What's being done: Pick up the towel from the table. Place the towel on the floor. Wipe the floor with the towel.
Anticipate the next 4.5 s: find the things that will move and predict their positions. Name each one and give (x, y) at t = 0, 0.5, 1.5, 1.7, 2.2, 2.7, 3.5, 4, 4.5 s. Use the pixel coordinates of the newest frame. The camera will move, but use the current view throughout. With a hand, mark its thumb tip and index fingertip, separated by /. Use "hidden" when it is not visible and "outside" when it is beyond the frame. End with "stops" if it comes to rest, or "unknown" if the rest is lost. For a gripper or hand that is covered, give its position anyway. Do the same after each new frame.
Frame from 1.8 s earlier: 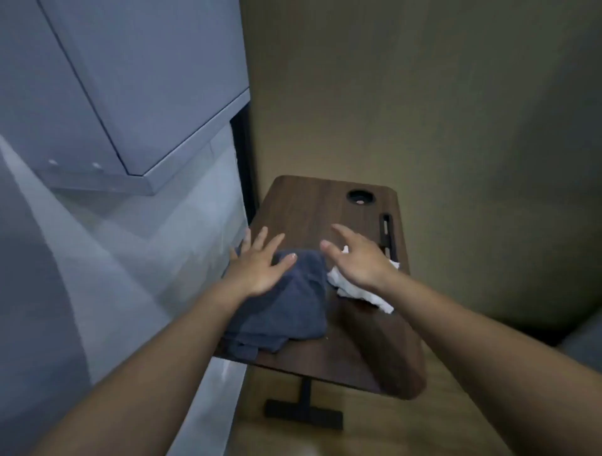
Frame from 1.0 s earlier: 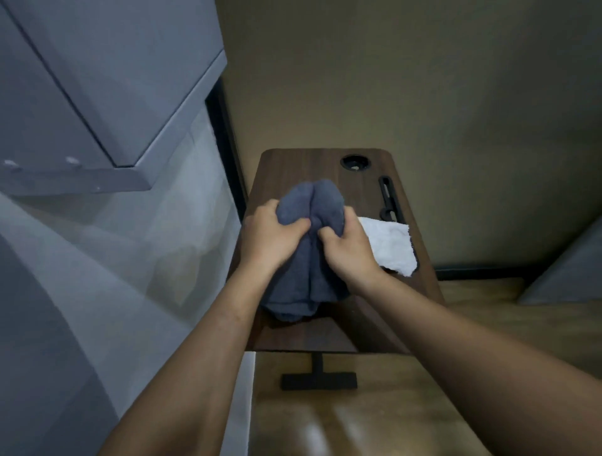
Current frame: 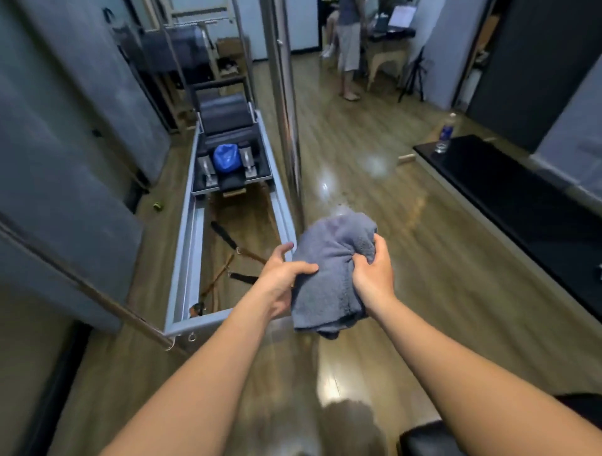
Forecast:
blue-gray towel: (331, 273) (405, 247) (392, 201) (393, 203) (367, 224) (364, 254) (350, 231) (356, 240) (357, 243)
left hand: (319, 273)/(304, 247) (390, 246)/(400, 233) (376, 194)/(375, 190) (378, 200)/(376, 195) (355, 219)/(351, 219) (365, 257)/(355, 249) (354, 234)/(346, 228) (357, 244)/(351, 237) (353, 244)/(350, 238)
right hand: (357, 256)/(359, 235) (423, 235)/(430, 226) (411, 194)/(409, 190) (409, 195)/(406, 193) (378, 216)/(378, 215) (368, 253)/(366, 249) (353, 232)/(348, 226) (357, 241)/(353, 234) (355, 244)/(352, 237)

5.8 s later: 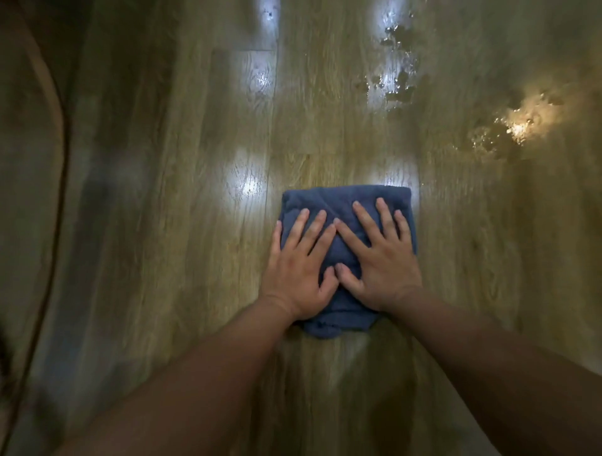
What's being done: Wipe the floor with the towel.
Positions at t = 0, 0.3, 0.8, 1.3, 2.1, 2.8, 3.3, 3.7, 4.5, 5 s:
blue-gray towel: (346, 258) (341, 204) (339, 135) (335, 131) (332, 59) (312, 40) (251, 102) (262, 164) (374, 172) outside
left hand: (332, 268)/(331, 224) (326, 213)/(323, 175) (326, 141)/(323, 110) (255, 133)/(253, 107) (257, 133)/(254, 106) (251, 123)/(249, 106) (205, 194)/(194, 183) (209, 203)/(200, 192) (306, 74)/(304, 60) (304, 83)/(304, 65)
right hand: (336, 264)/(339, 221) (330, 210)/(333, 170) (330, 139)/(333, 106) (329, 137)/(334, 104) (300, 85)/(315, 67) (275, 66)/(288, 39) (237, 134)/(230, 104) (247, 214)/(242, 181) (365, 206)/(365, 174) outside

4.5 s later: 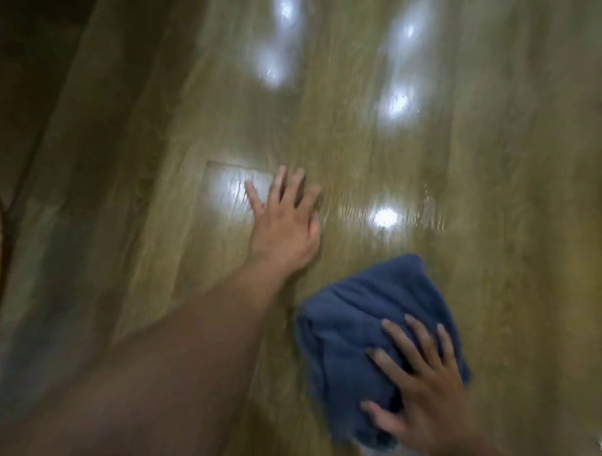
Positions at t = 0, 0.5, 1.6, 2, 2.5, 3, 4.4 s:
blue-gray towel: (379, 348) (425, 64) (305, 110) (527, 155) (466, 124) (303, 79) (591, 254)
left hand: (316, 211)/(316, 186) (312, 217)/(315, 191) (310, 224)/(310, 202) (315, 219)/(315, 196) (313, 216)/(312, 197) (310, 219)/(304, 193) (326, 227)/(319, 203)
right hand: (363, 395)/(369, 348) (389, 82)/(410, 51) (273, 116)/(271, 93) (476, 121)/(517, 127) (440, 111)/(463, 93) (254, 103)/(264, 66) (540, 248)/(562, 228)

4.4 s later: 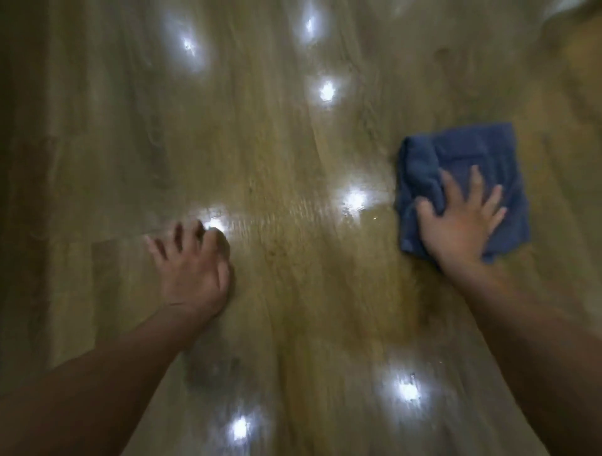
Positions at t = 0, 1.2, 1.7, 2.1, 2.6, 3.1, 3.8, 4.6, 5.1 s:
blue-gray towel: (462, 193) (414, 219) (389, 192) (474, 115) (407, 271) (422, 122) (377, 87) (251, 78) (350, 36)
left hand: (224, 262)/(216, 240) (326, 185)/(326, 154) (326, 181)/(325, 153) (324, 178)/(327, 149) (323, 178)/(326, 147) (324, 177)/(326, 147) (325, 178)/(325, 152) (323, 185)/(324, 160) (324, 184)/(323, 161)
right hand: (419, 204)/(437, 177) (397, 259)/(389, 219) (360, 228)/(367, 194) (452, 118)/(474, 101) (387, 311)/(394, 275) (383, 140)/(401, 120) (348, 117)/(358, 94) (249, 102)/(242, 85) (311, 52)/(333, 33)

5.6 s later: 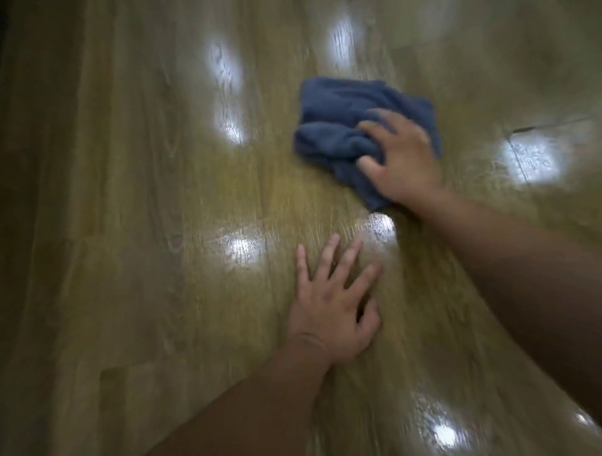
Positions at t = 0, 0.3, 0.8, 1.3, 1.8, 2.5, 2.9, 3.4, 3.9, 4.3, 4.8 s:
blue-gray towel: (367, 134) (537, 164) (324, 205) (184, 269) (467, 238) (388, 267) (330, 270) outside outside outside outside
left hand: (387, 321)/(393, 279) (375, 293)/(379, 249) (217, 380)/(206, 332) (223, 380)/(207, 334) (223, 378)/(208, 329) (228, 376)/(214, 328) (224, 381)/(198, 340) (313, 333)/(287, 297) (469, 310)/(448, 269) stops
right hand: (363, 158)/(360, 132) (506, 172)/(525, 151) (312, 242)/(316, 200) (205, 309)/(190, 279) (408, 255)/(440, 225) (361, 285)/(379, 276) (335, 300)/(335, 268) outside outside/(600, 313) outside outside

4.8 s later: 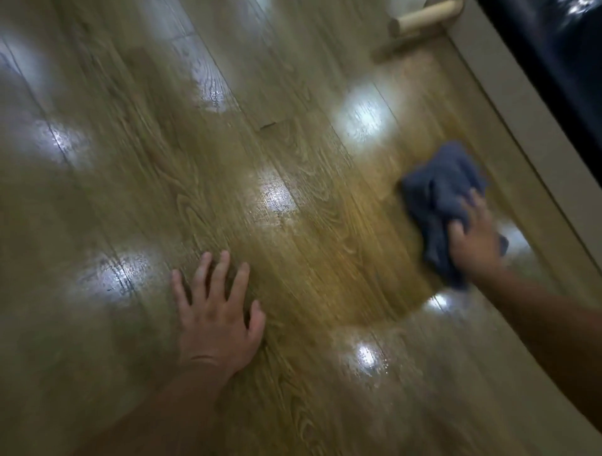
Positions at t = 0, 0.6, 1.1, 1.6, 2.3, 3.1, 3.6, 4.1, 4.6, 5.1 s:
blue-gray towel: (450, 212) (461, 180) (300, 221) (326, 120) (432, 226) (481, 353) (468, 403) (433, 250) (352, 268) (335, 363)
left hand: (255, 302)/(239, 268) (253, 303)/(238, 271) (253, 302)/(236, 271) (255, 302)/(240, 269) (252, 301)/(238, 264) (263, 302)/(251, 275) (279, 401)/(263, 358) (275, 396)/(265, 356) (276, 396)/(268, 357) (280, 403)/(278, 353)
right hand: (453, 214)/(454, 192) (455, 180)/(467, 168) (311, 261)/(300, 232) (305, 139)/(314, 117) (412, 254)/(421, 229) (466, 387)/(472, 350) (491, 443)/(481, 398) (399, 261)/(419, 237) (330, 307)/(339, 270) (318, 416)/(318, 365)

